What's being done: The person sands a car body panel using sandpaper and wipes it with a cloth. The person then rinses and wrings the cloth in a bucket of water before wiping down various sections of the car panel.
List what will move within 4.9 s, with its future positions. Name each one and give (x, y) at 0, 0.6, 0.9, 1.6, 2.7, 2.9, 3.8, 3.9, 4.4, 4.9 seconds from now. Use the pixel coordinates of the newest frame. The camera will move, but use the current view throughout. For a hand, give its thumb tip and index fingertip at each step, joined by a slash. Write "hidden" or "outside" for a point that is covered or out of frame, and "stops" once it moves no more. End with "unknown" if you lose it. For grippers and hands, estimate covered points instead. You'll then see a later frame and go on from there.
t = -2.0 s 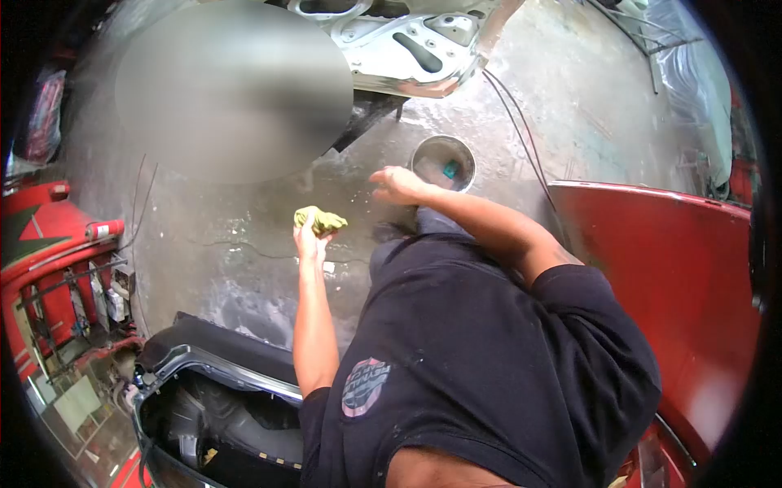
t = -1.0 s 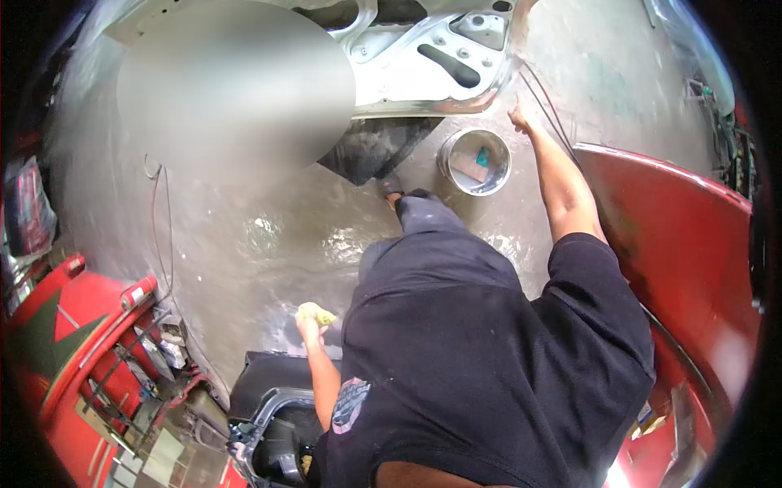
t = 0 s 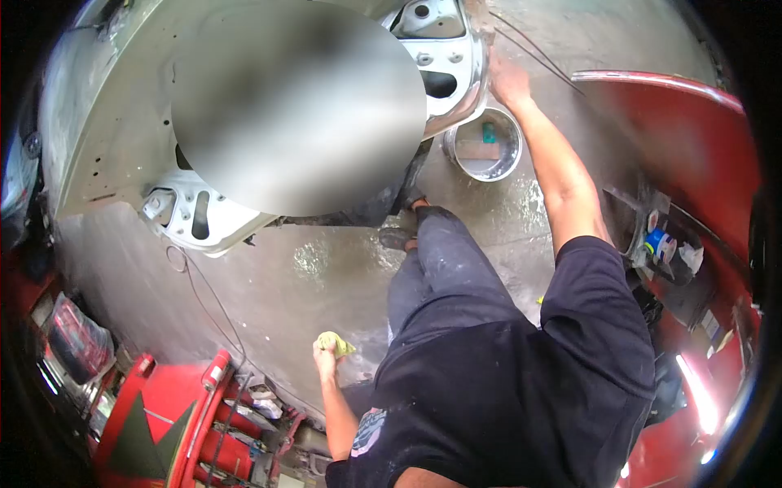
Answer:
yellow-green cloth: (334, 344) (333, 348) (333, 348) (269, 313) (137, 253) (60, 255) (90, 236) (96, 216) (156, 239) (126, 205)
left hand: (333, 340)/(327, 335) (331, 346)/(325, 342) (331, 346)/(325, 341) (264, 310)/(257, 308) (140, 252)/(136, 254) (64, 250)/(59, 258) (97, 237)/(90, 237) (111, 220)/(103, 215) (148, 241)/(150, 234) (129, 206)/(124, 203)
right hand: (493, 74)/(493, 52) (485, 46)/(488, 52) (503, 65)/(500, 62) (454, 193)/(452, 185) (355, 271)/(362, 258) (342, 280)/(350, 265) (358, 286)/(365, 274) (350, 284)/(358, 271) (356, 286)/(365, 274) (349, 296)/(357, 282)

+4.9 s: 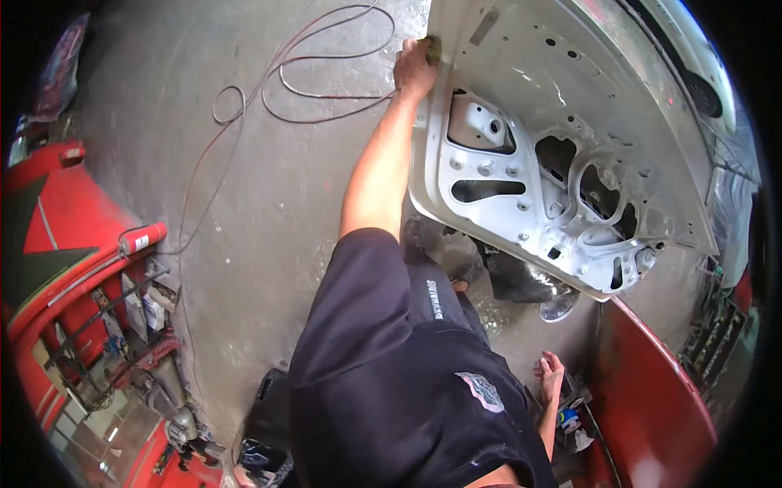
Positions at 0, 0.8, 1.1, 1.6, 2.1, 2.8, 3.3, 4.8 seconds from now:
yellow-green cloth: (431, 49) (428, 51) (425, 59) (426, 128) (524, 285) (524, 359) (512, 380) (599, 350)
left hand: (434, 56)/(431, 43) (430, 67)/(433, 49) (425, 70)/(426, 64) (423, 134)/(430, 122) (511, 171)/(510, 163) (422, 52)/(422, 52) (373, 210)/(370, 205) (602, 349)/(604, 343)
right hand: (542, 360)/(543, 353) (541, 362)/(541, 356) (535, 364)/(536, 358) (524, 375)/(524, 369) (539, 297)/(533, 276) (530, 365)/(531, 352) (514, 385)/(515, 375) (520, 414)/(524, 409)

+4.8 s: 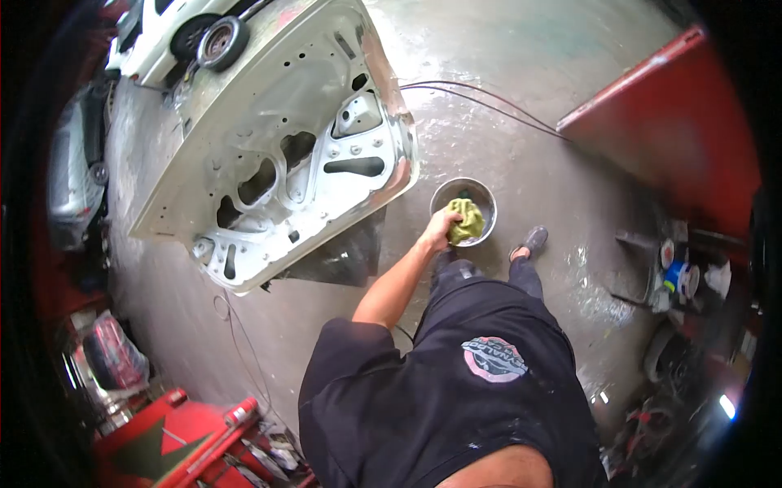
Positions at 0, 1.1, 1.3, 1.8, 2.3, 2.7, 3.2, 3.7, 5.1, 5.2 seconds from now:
yellow-green cloth: (464, 220) (445, 88) (391, 35) (289, 19) (301, 30) (248, 113) (307, 109) (314, 115) (381, 55) (375, 45)
left hand: (460, 218)/(466, 205) (431, 81)/(427, 79) (382, 31)/(374, 35) (312, 5)/(289, 16) (312, 17)/(297, 36) (250, 104)/(249, 111) (319, 95)/(301, 108) (331, 98)/(312, 112) (383, 42)/(379, 53) (381, 30)/(375, 39)
right hand: (559, 351)/(561, 340) (522, 59)/(511, 58) outside outside outside outside outside outside stops

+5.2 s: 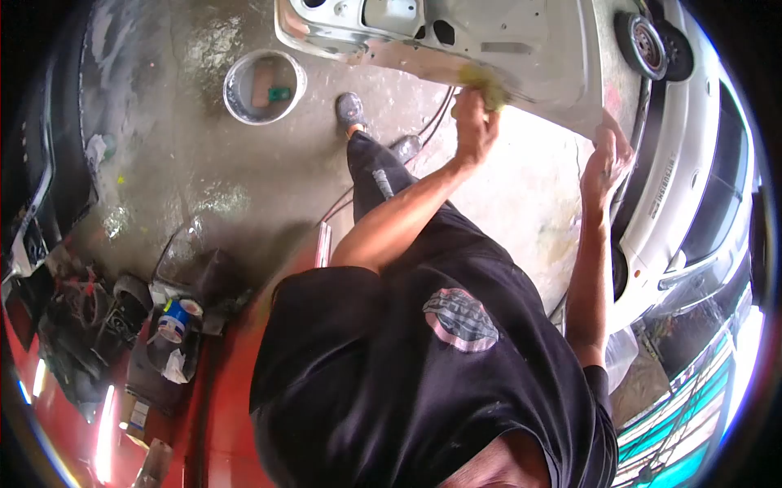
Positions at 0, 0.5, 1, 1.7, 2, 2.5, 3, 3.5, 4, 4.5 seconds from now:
yellow-green cloth: (483, 87) (486, 89) (375, 50) (471, 72) (362, 42) (293, 17) (335, 49) outside outside outside
left hand: (500, 111)/(491, 93) (485, 102)/(480, 88) (384, 58)/(372, 52) (472, 92)/(466, 66) (366, 50)/(352, 31) (293, 15)/(282, 19) (337, 50)/(330, 52) outside outside outside

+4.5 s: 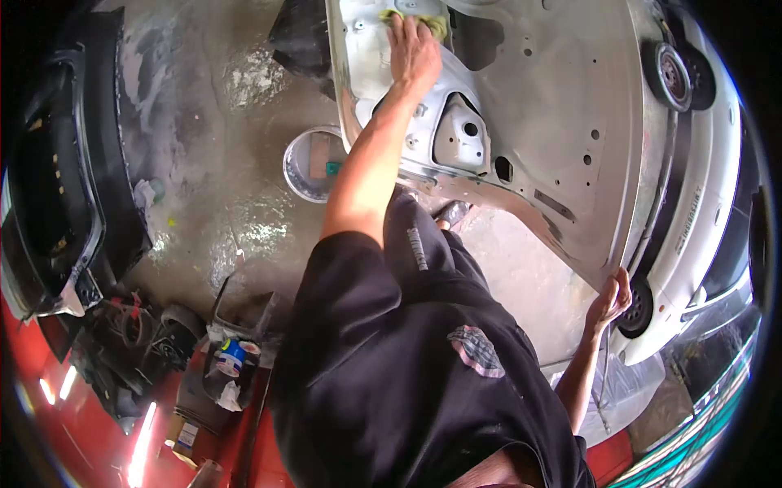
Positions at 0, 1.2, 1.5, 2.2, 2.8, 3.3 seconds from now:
yellow-green cloth: (418, 24) (347, 18) (353, 94) (466, 146) (463, 188) (530, 137)
left hand: (442, 52)/(432, 35) (362, 18)/(342, 16) (363, 88)/(350, 87) (478, 170)/(483, 154) (474, 205)/(474, 197) (534, 170)/(528, 149)

